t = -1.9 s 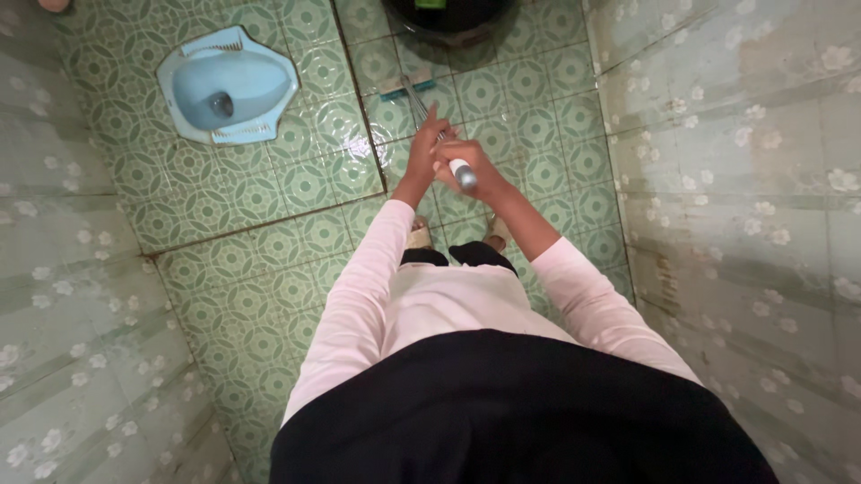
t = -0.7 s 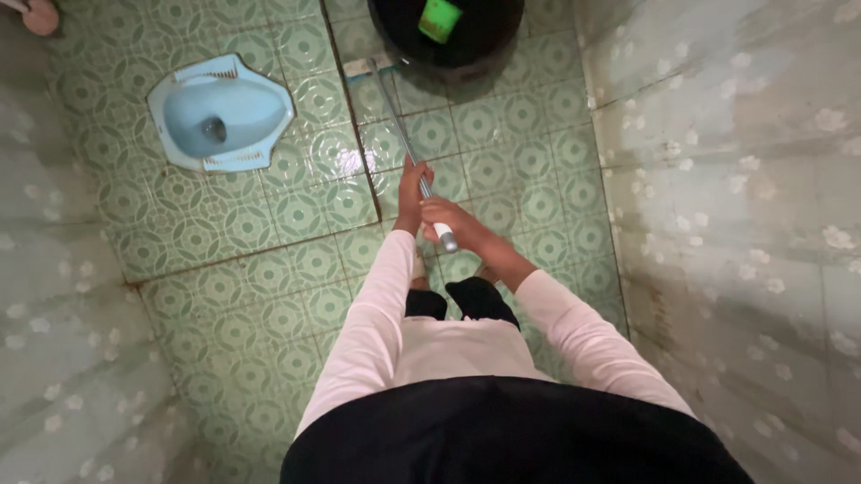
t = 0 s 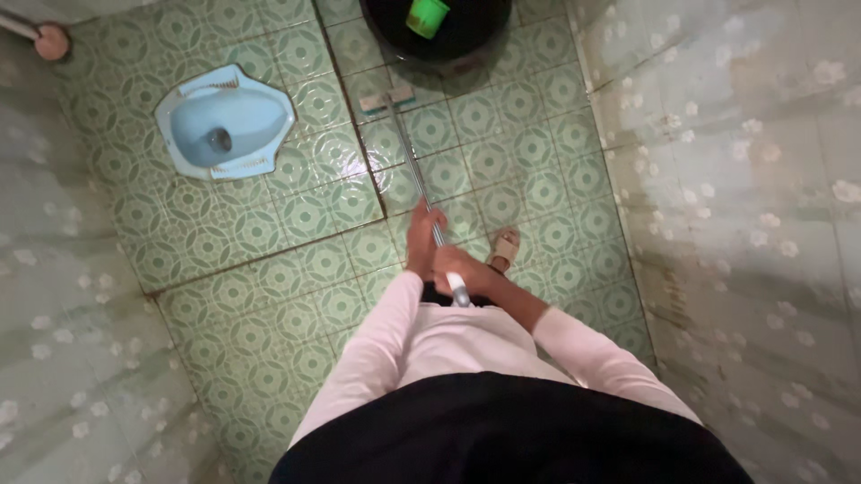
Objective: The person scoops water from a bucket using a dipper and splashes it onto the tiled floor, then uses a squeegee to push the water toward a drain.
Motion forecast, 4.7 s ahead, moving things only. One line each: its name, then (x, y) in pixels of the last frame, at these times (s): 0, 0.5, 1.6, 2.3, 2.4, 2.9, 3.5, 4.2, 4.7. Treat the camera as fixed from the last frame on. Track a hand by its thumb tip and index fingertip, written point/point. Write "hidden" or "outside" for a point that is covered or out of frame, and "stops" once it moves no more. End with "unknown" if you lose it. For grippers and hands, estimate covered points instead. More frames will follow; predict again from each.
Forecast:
long-handled floor squeegee brush: (417, 177) (443, 204) (477, 219) (476, 240) (473, 231) (472, 240) (465, 246) (464, 225) (486, 240)
left hand: (440, 217)/(440, 216) (463, 242)/(467, 237) (490, 237)/(492, 231) (493, 258)/(494, 254) (487, 250)/(491, 246) (486, 261)/(489, 256) (481, 268)/(481, 264) (477, 250)/(480, 246) (501, 264)/(505, 258)
right hand: (437, 281)/(445, 276) (471, 301)/(482, 301) (510, 297)/(520, 296) (517, 323)/(528, 319) (517, 312)/(527, 308) (510, 324)/(521, 322) (497, 336)/(505, 331) (500, 316)/(509, 312) (523, 323)/(533, 319)

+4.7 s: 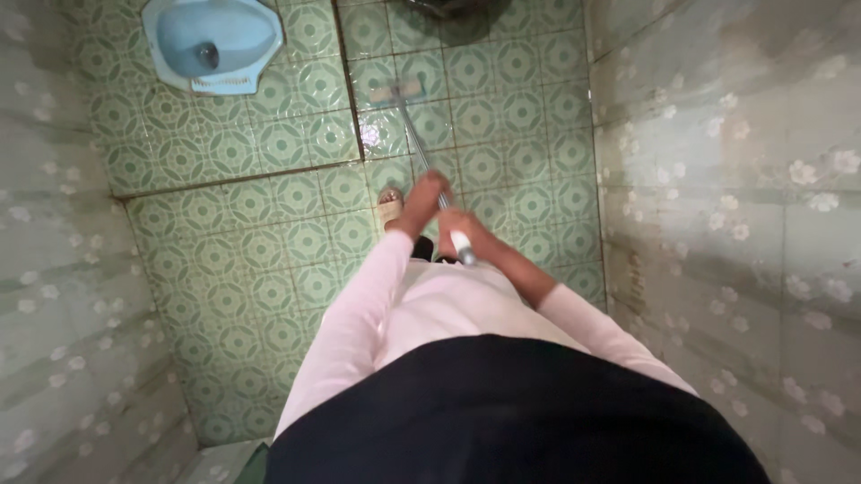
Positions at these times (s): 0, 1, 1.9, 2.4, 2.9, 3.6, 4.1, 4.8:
long-handled floor squeegee brush: (424, 159) (385, 90) (452, 126) (474, 147) (478, 150) (512, 173) (510, 160) (533, 157)
left hand: (444, 195)/(448, 189) (415, 138)/(414, 129) (460, 171)/(466, 161) (478, 189)/(483, 182) (483, 191)/(491, 181) (516, 209)/(520, 200) (516, 197)/(521, 187) (536, 192)/(542, 184)
right hand: (440, 238)/(449, 236) (411, 168)/(400, 147) (460, 197)/(456, 188) (499, 228)/(489, 209) (517, 236)/(505, 223) (556, 256)/(545, 237) (553, 248)/(545, 230) (569, 241)/(565, 222)

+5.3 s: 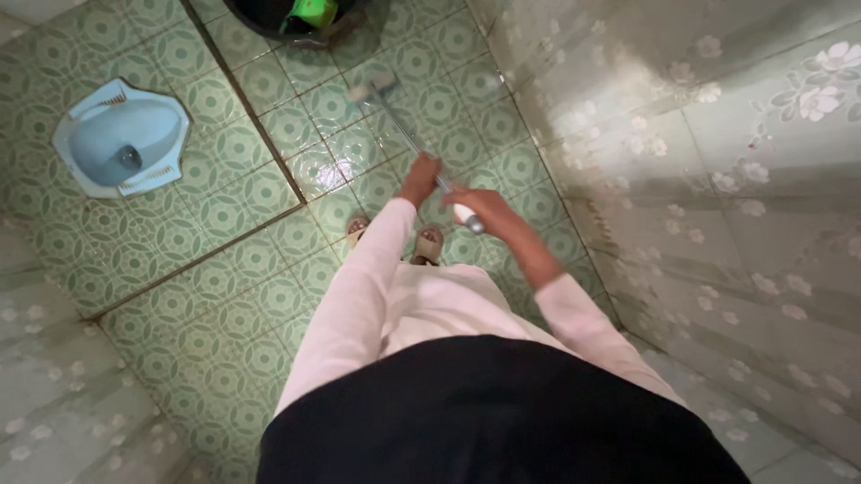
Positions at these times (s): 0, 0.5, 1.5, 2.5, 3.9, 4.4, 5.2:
long-handled floor squeegee brush: (414, 145) (432, 161) (377, 80) (452, 86) (468, 69) (449, 2) (446, 38)
left hand: (439, 177)/(440, 168) (458, 190)/(457, 184) (404, 129)/(411, 118) (471, 140)/(473, 130) (480, 130)/(485, 120) (459, 73)/(466, 66) (453, 104)/(462, 96)
right hand: (456, 216)/(445, 209) (481, 220)/(468, 205) (421, 166)/(401, 152) (492, 137)/(476, 120) (491, 122)/(481, 107) (462, 78)/(452, 55) (466, 110)/(455, 90)

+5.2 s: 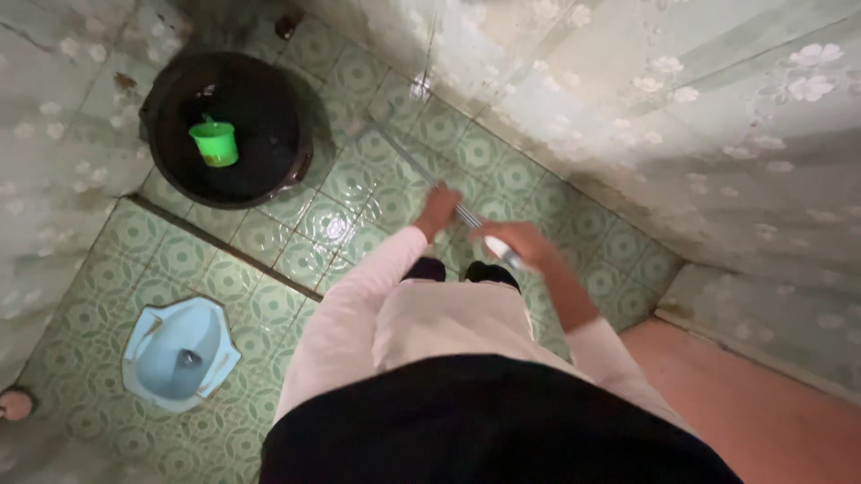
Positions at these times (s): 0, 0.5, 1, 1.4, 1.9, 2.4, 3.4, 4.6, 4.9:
long-handled floor squeegee brush: (428, 176) (423, 156) (444, 172) (437, 175) (431, 162) (495, 219) (493, 223) (489, 233) (486, 230)
left hand: (456, 210)/(460, 199) (452, 196)/(456, 186) (469, 204)/(473, 192) (460, 205)/(464, 199) (448, 198)/(456, 195) (501, 251)/(504, 248) (486, 244)/(493, 234) (474, 252)/(473, 251) (476, 249)/(477, 247)
right hand: (490, 249)/(471, 238) (478, 246)/(459, 227) (495, 252)/(476, 236) (497, 249)/(476, 233) (477, 248)/(462, 232) (530, 309)/(520, 296) (466, 309)/(464, 292) (461, 320)/(460, 308) (466, 316)/(463, 304)

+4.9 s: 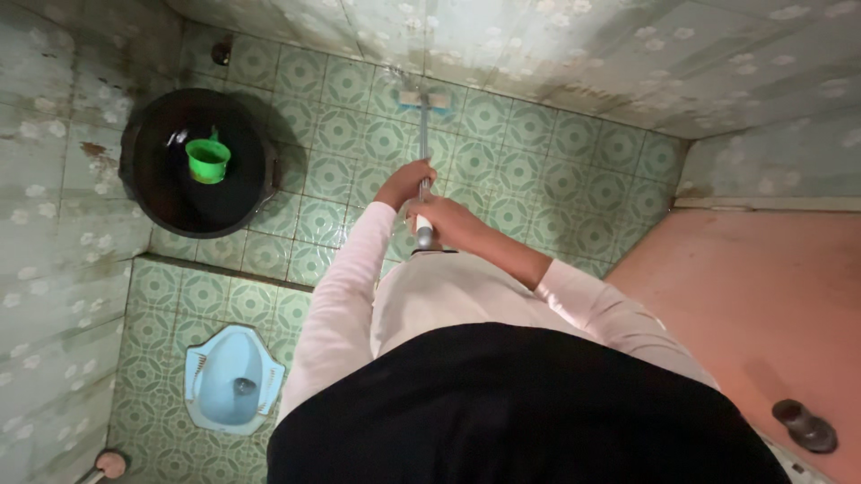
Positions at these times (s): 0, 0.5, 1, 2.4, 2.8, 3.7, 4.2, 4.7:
long-handled floor squeegee brush: (424, 151) (416, 146) (464, 196) (554, 240) (545, 208) (524, 195) (512, 190) (487, 182)
left hand: (432, 180)/(433, 178) (431, 172)/(433, 167) (480, 217)/(480, 207) (545, 277)/(552, 261) (535, 253)/(545, 241) (520, 239)/(521, 232) (509, 230)/(511, 223) (485, 225)/(488, 219)
right hand: (421, 234)/(413, 222) (419, 233)/(407, 221) (492, 274)/(486, 268) (565, 321)/(560, 307) (551, 278)/(549, 274) (532, 270)/(526, 263) (530, 270)/(521, 259) (498, 257)/(494, 251)

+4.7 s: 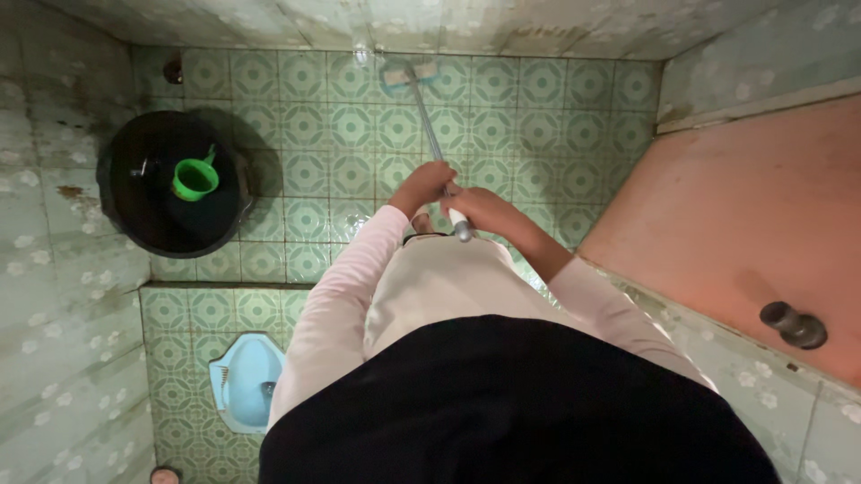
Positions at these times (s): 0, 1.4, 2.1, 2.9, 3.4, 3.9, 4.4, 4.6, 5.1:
long-handled floor squeegee brush: (433, 144) (375, 145) (344, 134) (348, 139) (351, 136) (363, 122) (356, 130) (364, 118) (490, 175)
left hand: (447, 188)/(448, 182) (393, 191)/(397, 184) (362, 187)/(366, 186) (384, 179)/(384, 175) (393, 168)/(391, 164) (401, 164)/(400, 160) (392, 167)/(393, 162) (404, 160)/(404, 154) (498, 223)/(504, 218)
right hand: (451, 216)/(446, 211) (400, 220)/(393, 212) (361, 218)/(354, 212) (395, 207)/(389, 205) (403, 192)/(401, 194) (408, 194)/(405, 193) (395, 190)/(396, 194) (407, 171)/(409, 182) (519, 253)/(519, 254)

